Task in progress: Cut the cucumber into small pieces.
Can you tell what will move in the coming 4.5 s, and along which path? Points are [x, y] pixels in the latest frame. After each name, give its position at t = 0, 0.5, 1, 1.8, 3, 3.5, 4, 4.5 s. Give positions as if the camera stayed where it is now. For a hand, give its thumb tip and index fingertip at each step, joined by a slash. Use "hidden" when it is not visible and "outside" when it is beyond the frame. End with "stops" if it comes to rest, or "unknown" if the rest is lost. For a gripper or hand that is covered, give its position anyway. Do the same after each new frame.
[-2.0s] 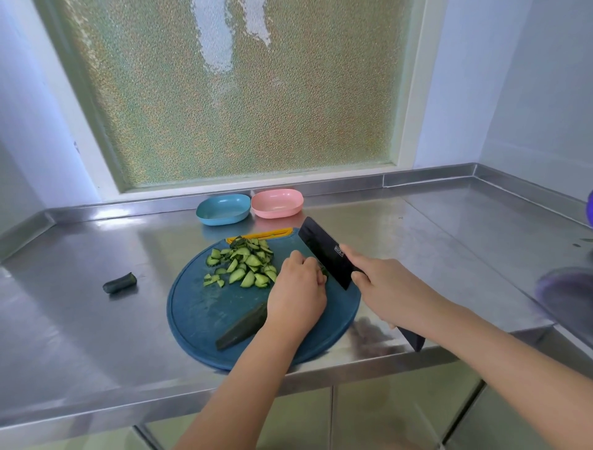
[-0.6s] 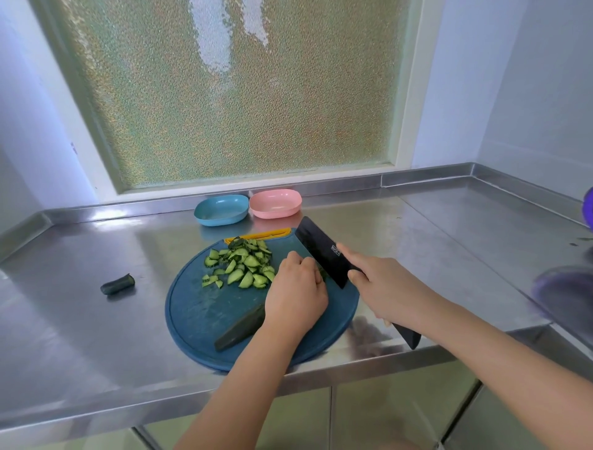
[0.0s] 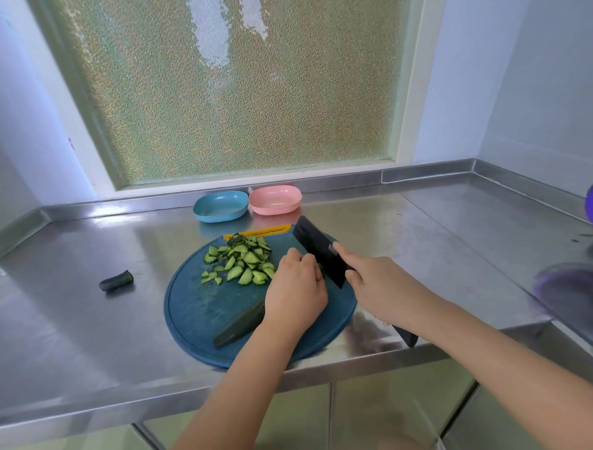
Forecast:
left hand: [317, 268]/[314, 272] [319, 268]/[315, 271] [319, 269]/[315, 273] [318, 269]/[315, 274] [318, 272]/[312, 277] [318, 273]/[311, 278] [313, 274]/[312, 280] [306, 286]/[296, 263]

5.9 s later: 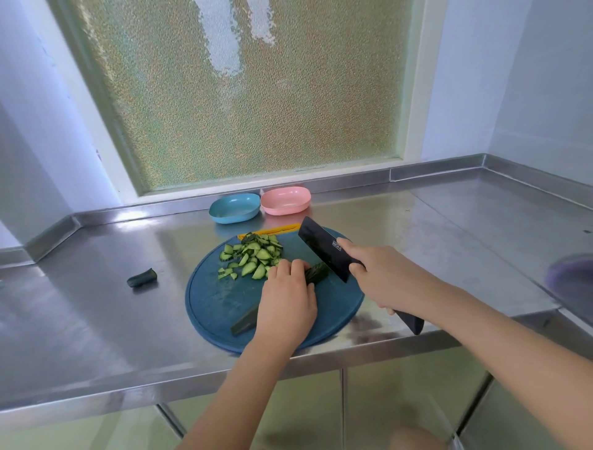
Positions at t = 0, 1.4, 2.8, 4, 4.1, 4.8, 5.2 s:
black kitchen cleaver: [332, 252] [332, 253] [331, 253] [331, 254] [331, 254] [329, 255] [327, 264]
right hand: [352, 259]/[333, 231] [351, 261]/[334, 233] [353, 263]/[333, 233] [352, 262]/[334, 234] [352, 262]/[333, 234] [348, 263]/[331, 234] [344, 277]/[329, 245]

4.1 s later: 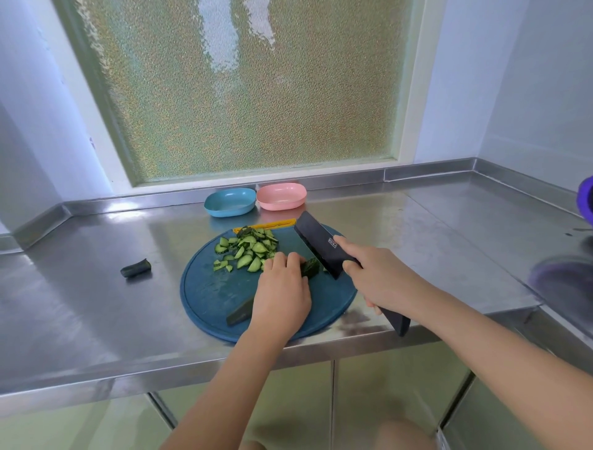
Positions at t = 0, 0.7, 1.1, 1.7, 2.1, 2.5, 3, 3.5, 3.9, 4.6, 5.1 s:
black kitchen cleaver: [327, 248] [325, 249] [323, 258] [325, 248] [326, 248] [325, 249] [320, 257] [326, 249] [324, 250] [322, 258] [327, 250]
right hand: [347, 256]/[330, 228] [343, 258]/[327, 229] [339, 271]/[325, 240] [345, 257]/[329, 227] [345, 257]/[328, 227] [344, 258]/[328, 229] [336, 270]/[323, 239] [346, 260]/[331, 230] [345, 261]/[331, 230] [343, 263]/[325, 236] [346, 261]/[331, 231]

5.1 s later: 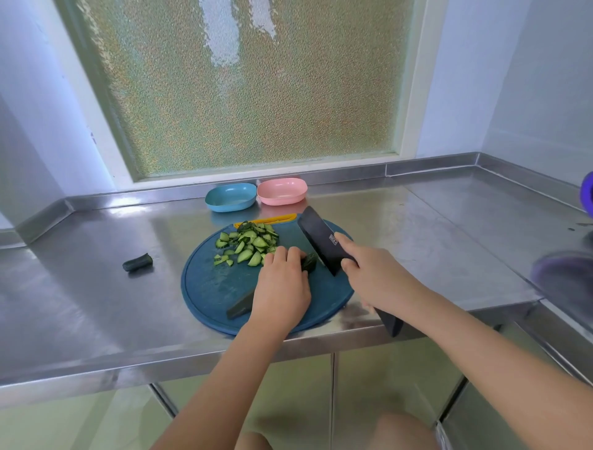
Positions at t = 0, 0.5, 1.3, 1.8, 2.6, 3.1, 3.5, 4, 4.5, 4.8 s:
black kitchen cleaver: [327, 244] [322, 245] [324, 245] [319, 246] [323, 246] [317, 247] [317, 247] [311, 253] [317, 245] [315, 247]
right hand: [345, 255]/[331, 225] [343, 254]/[327, 225] [344, 257]/[330, 226] [338, 256]/[325, 226] [340, 259]/[327, 229] [334, 258]/[322, 226] [332, 265]/[321, 227] [328, 271]/[316, 234] [333, 256]/[321, 225] [333, 257]/[319, 225]

